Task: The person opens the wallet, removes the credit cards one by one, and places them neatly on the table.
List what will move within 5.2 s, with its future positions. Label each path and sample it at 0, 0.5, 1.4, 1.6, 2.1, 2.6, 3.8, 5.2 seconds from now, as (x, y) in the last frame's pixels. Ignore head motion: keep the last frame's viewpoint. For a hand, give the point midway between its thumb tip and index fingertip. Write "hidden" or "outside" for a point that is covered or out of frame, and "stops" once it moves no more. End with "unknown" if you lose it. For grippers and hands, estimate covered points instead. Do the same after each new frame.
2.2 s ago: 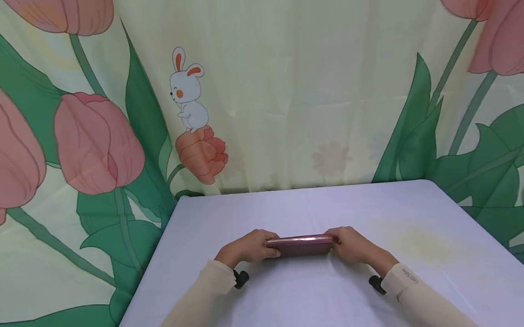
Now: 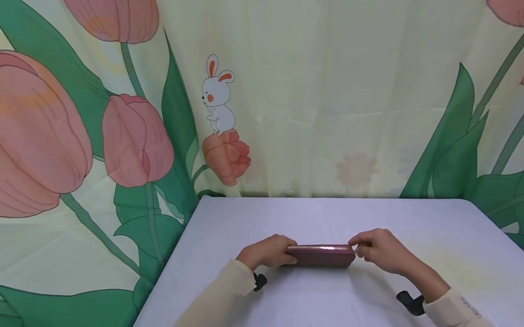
right hand: (357, 252) (351, 247) (335, 248) (332, 247) (330, 247) (328, 248) (322, 248) (316, 250)

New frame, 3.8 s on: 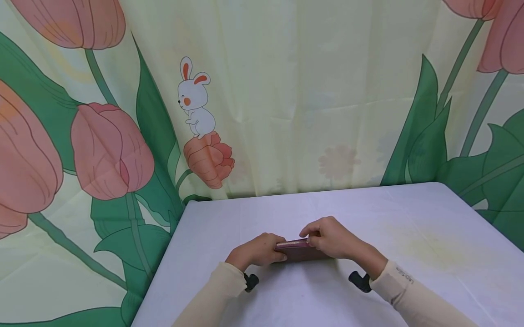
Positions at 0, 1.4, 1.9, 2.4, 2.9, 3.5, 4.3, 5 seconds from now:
right hand: (310, 240) (304, 243) (304, 243) (303, 244) (302, 245) (301, 245) (299, 245) (296, 245)

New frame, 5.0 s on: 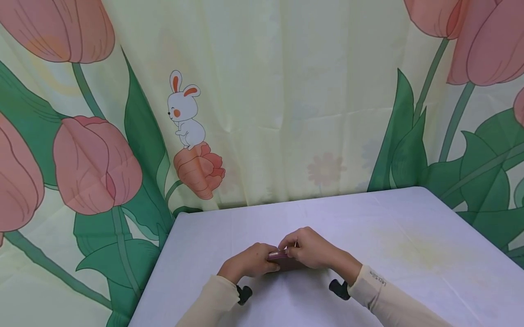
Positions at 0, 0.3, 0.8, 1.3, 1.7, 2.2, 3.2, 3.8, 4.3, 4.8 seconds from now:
left hand: (282, 267) (283, 267) (281, 268) (280, 269) (286, 269) (286, 259) (271, 241) (266, 247) (262, 252) (263, 255)
right hand: (288, 254) (285, 255) (283, 255) (282, 253) (279, 251) (276, 246) (296, 245) (300, 240) (307, 239) (307, 244)

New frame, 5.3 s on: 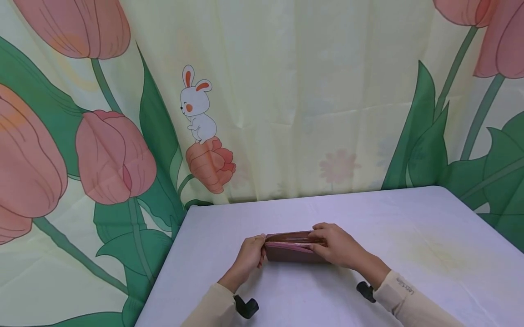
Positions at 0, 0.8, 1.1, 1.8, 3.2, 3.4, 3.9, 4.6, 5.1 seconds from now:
left hand: (268, 246) (266, 245) (267, 247) (267, 249) (267, 250) (267, 248) (266, 246) (266, 258) (266, 260)
right hand: (313, 243) (305, 246) (306, 246) (283, 247) (278, 255) (278, 255) (278, 253) (279, 255) (285, 250)

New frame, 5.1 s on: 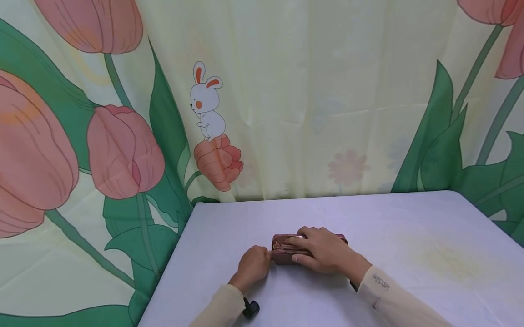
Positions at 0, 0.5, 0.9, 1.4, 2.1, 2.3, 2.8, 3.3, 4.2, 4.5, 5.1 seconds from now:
blue credit card: hidden hidden hidden hidden hidden (308, 248) (307, 247) (307, 250) (310, 251) (311, 253) (316, 238)
left hand: (273, 260) (277, 235) (293, 238) (296, 242) (292, 241) (292, 243) stops
right hand: (293, 251) (304, 242) (310, 241) (319, 240) (326, 250) (324, 254) (321, 248) (324, 252) (323, 252) (322, 256) (323, 237)

